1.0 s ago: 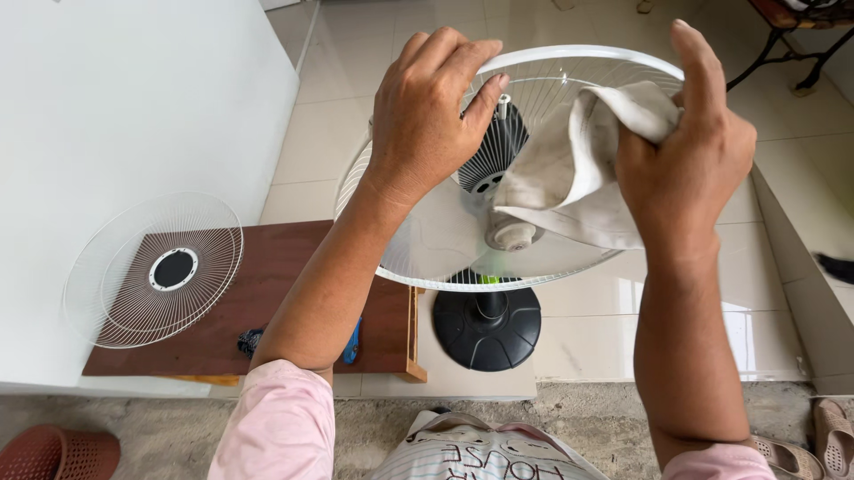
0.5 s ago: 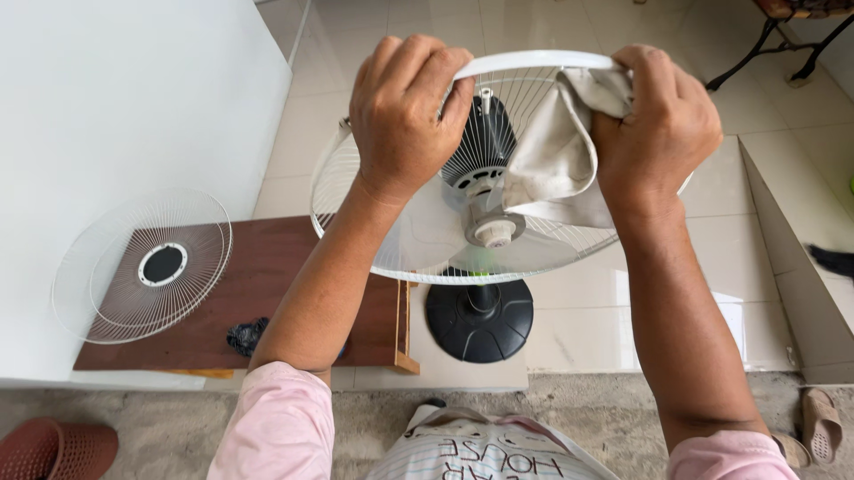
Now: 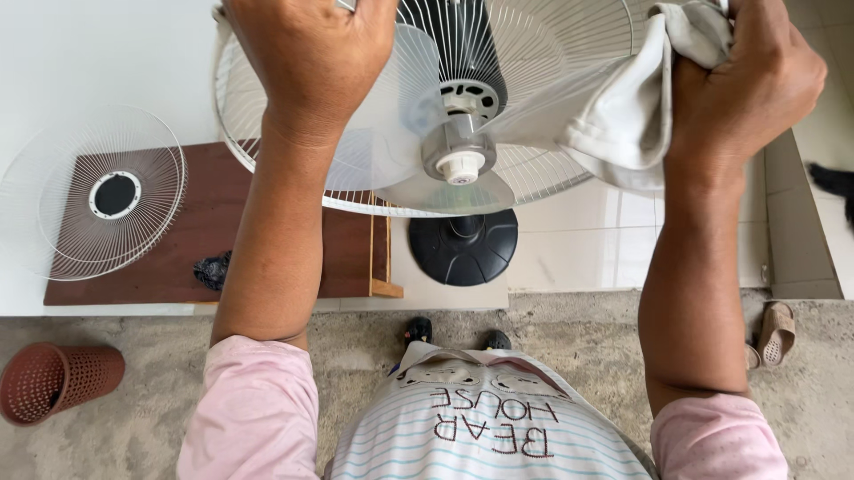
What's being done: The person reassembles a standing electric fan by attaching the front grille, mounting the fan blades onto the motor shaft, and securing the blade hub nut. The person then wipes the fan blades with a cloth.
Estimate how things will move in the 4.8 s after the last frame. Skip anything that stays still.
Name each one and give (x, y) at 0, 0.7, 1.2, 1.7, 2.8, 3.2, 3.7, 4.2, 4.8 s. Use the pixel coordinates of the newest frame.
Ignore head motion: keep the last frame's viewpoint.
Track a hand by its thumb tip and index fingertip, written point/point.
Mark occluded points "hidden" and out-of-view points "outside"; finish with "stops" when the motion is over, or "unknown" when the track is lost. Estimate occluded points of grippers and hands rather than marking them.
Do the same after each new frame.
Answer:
white cloth: (634, 107) (576, 219) (576, 236) (571, 244) (545, 272) (545, 270) (542, 268) (543, 270) (523, 274)
standing electric fan with white wire guard: (460, 113) (436, 126) (440, 134) (440, 136) (453, 148) (454, 152) (451, 153) (453, 154) (469, 148)
right hand: (719, 26)/(719, 7) (598, 197)/(609, 170) (589, 209)/(595, 197) (590, 219)/(596, 209) (553, 251)/(552, 233) (548, 251)/(550, 232) (546, 251)/(548, 233) (547, 249)/(550, 232) (537, 257)/(541, 238)

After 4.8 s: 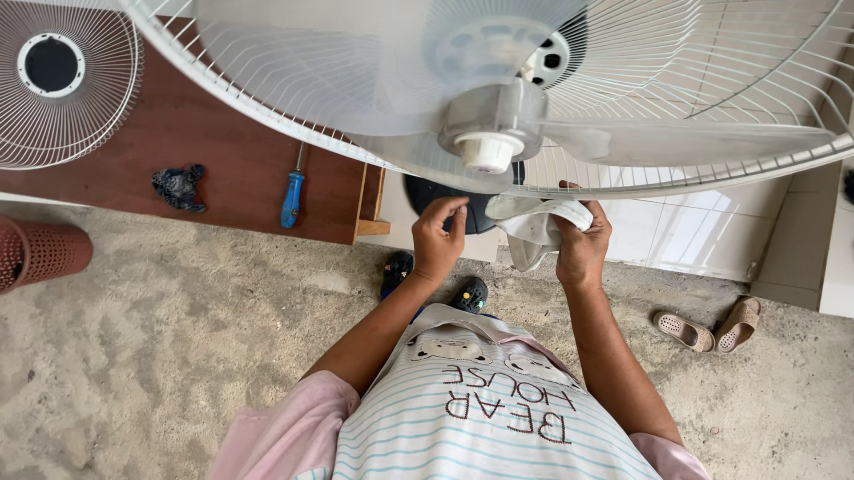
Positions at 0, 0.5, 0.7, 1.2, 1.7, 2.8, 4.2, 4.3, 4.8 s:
white cloth: (534, 227) (467, 238) (460, 230) (447, 225) (441, 218) (438, 225) (473, 201) stops
standing electric fan with white wire guard: (504, 73) (522, 76) (534, 78) (550, 89) (550, 86) (553, 82) (558, 78) (562, 75) (566, 75)
left hand: (462, 209)/(464, 198) (425, 179)/(420, 163) (426, 177)/(425, 167) (427, 183)/(427, 175) (428, 186)/(427, 176) (427, 187)/(428, 181) (395, 172)/(388, 150) stops
right hand: (552, 211)/(561, 192) (486, 226)/(498, 194) (471, 204)/(472, 193) (469, 189)/(469, 185) (467, 184)/(469, 179) (462, 194)/(463, 191) (409, 184)/(407, 166) (409, 180)/(407, 162) (417, 181)/(413, 167)

